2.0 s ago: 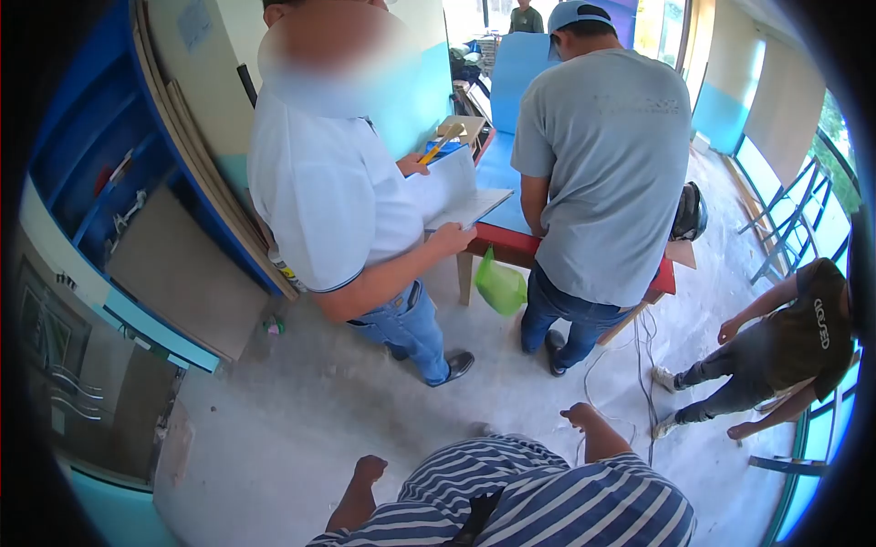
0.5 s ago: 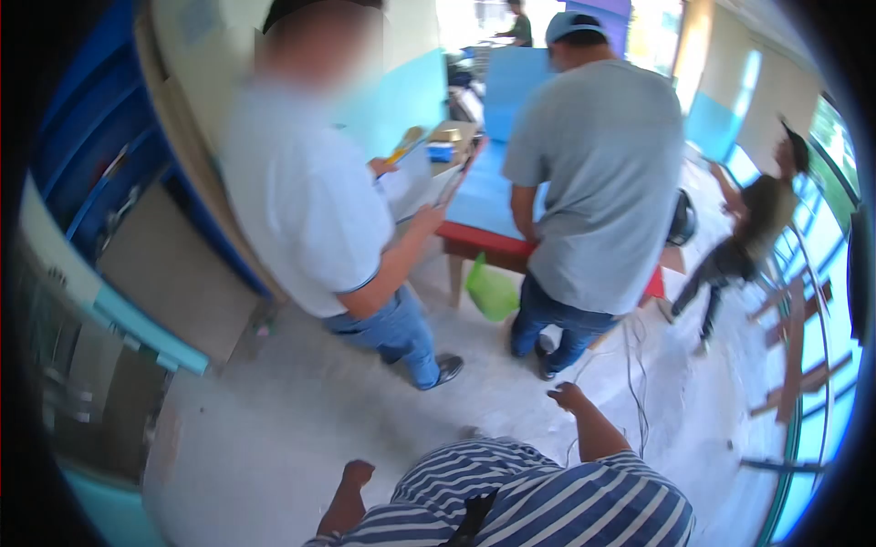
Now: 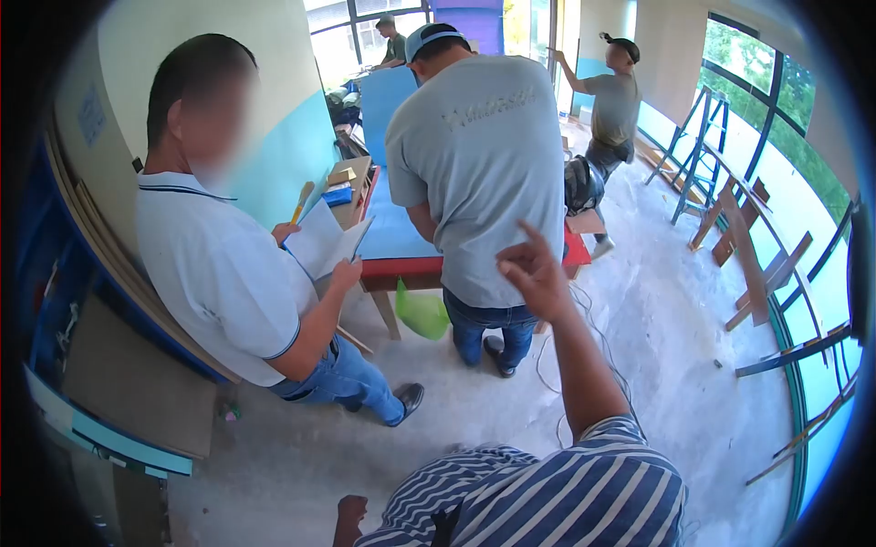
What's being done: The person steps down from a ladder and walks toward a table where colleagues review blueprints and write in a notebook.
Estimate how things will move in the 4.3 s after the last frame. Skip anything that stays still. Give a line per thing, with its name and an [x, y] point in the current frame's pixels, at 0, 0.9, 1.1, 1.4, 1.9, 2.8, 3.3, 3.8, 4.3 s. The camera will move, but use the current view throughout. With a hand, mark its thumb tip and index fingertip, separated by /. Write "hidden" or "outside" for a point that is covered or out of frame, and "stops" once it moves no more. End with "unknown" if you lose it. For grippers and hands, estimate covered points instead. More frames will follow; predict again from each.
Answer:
left hand: [364, 509]/[363, 508] [371, 519]/[370, 520] [376, 531]/[375, 531] [379, 544]/[375, 539] [379, 539]/[377, 533] [381, 535]/[378, 530] [381, 506]/[378, 501] [344, 466]/[343, 463] [360, 449]/[356, 446]
right hand: [505, 267]/[523, 225] [426, 313]/[413, 279] [416, 312]/[402, 279] [409, 314]/[396, 282] [418, 315]/[409, 287] [438, 320]/[428, 299] [421, 293]/[412, 278] [389, 182]/[392, 156] [459, 161]/[464, 128]

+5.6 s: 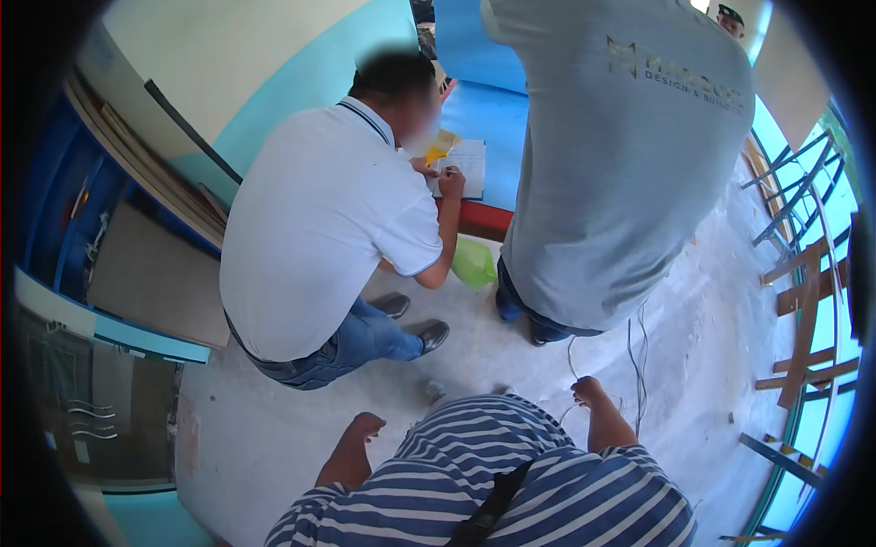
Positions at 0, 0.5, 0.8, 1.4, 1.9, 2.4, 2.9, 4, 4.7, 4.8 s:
right hand: [571, 391]/[572, 392] [597, 397]/[598, 401] [606, 406]/[607, 408] [578, 422]/[580, 427] [567, 463]/[564, 462] [559, 477]/[558, 481] [562, 452]/[561, 446] [564, 377]/[562, 378] [550, 392]/[550, 392] [550, 394]/[549, 395]

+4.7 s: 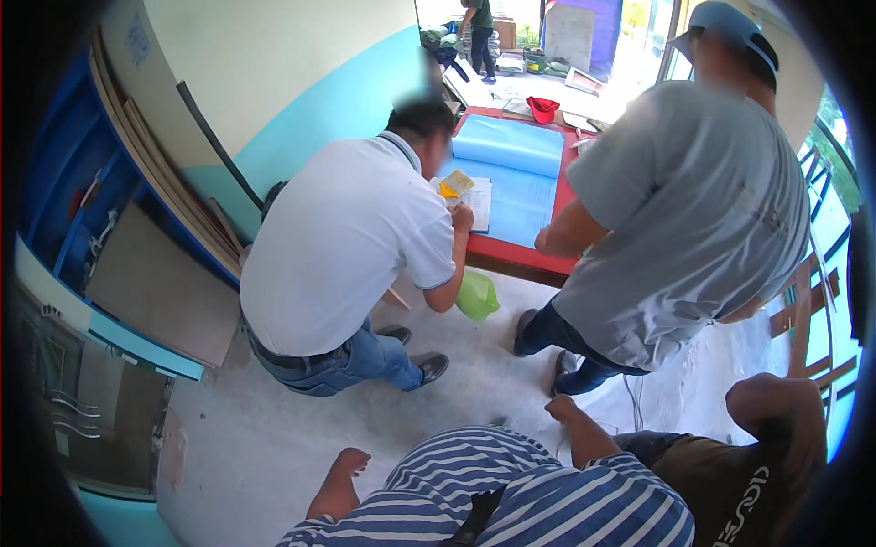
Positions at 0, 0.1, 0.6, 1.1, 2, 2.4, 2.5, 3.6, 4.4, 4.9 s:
left hand: [369, 457]/[367, 460] [369, 458]/[367, 460] [372, 463]/[370, 467] [378, 464]/[376, 467] [378, 462]/[376, 464] [382, 460]/[381, 461] [382, 461]/[382, 462] [375, 453]/[375, 455] [377, 476]/[377, 478] [381, 465]/[381, 466]
right hand: [553, 411]/[553, 412] [553, 413]/[552, 414] [558, 427]/[560, 427] [559, 424]/[558, 425] [563, 421]/[561, 422] [563, 428]/[563, 430] [563, 429]/[562, 430] [547, 247]/[564, 196] [551, 423]/[554, 419] [567, 445]/[569, 447]

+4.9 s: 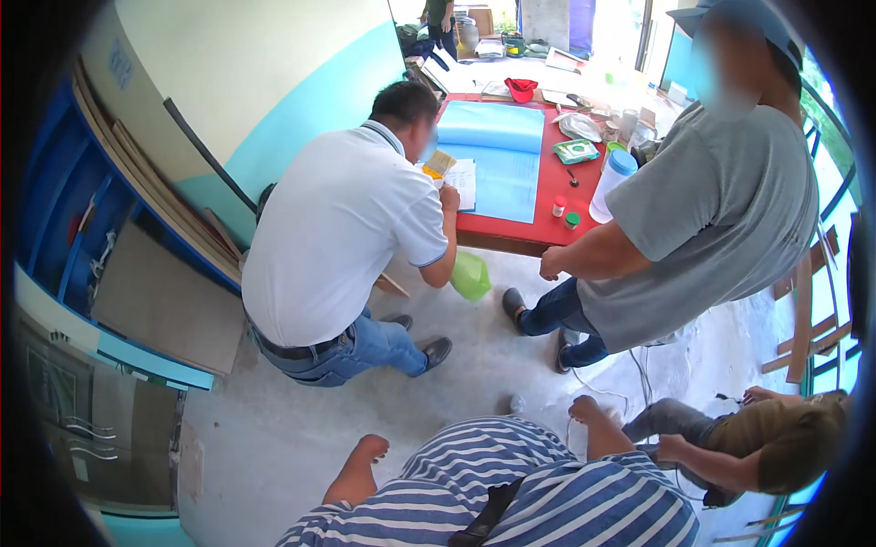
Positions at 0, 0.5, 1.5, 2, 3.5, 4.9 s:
left hand: [388, 446]/[388, 448] [395, 436]/[395, 439] [557, 56]/[503, 17] [571, 64]/[518, 25] [418, 411]/[418, 416] [413, 418]/[412, 420]
right hand: [572, 413]/[574, 415] [574, 410]/[576, 410] [608, 418]/[613, 423] [609, 392]/[610, 393] [594, 400]/[597, 404] [589, 390]/[591, 394]

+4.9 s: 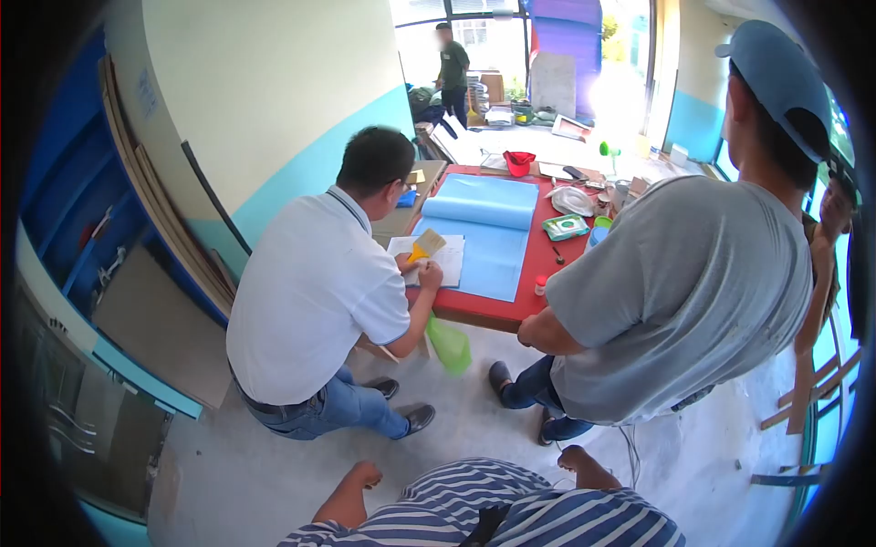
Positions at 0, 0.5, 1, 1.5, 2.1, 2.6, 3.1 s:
left hand: [380, 477]/[379, 480] [390, 484]/[388, 481] [395, 487]/[386, 476] [398, 494]/[388, 483] [384, 509]/[374, 499] [338, 503]/[332, 495] [328, 499]/[323, 490]
right hand: [559, 466]/[562, 469] [557, 447]/[561, 446] [558, 446]/[560, 446] [559, 451]/[562, 451] [530, 442]/[533, 441] [489, 438]/[486, 431] [484, 441]/[484, 434]

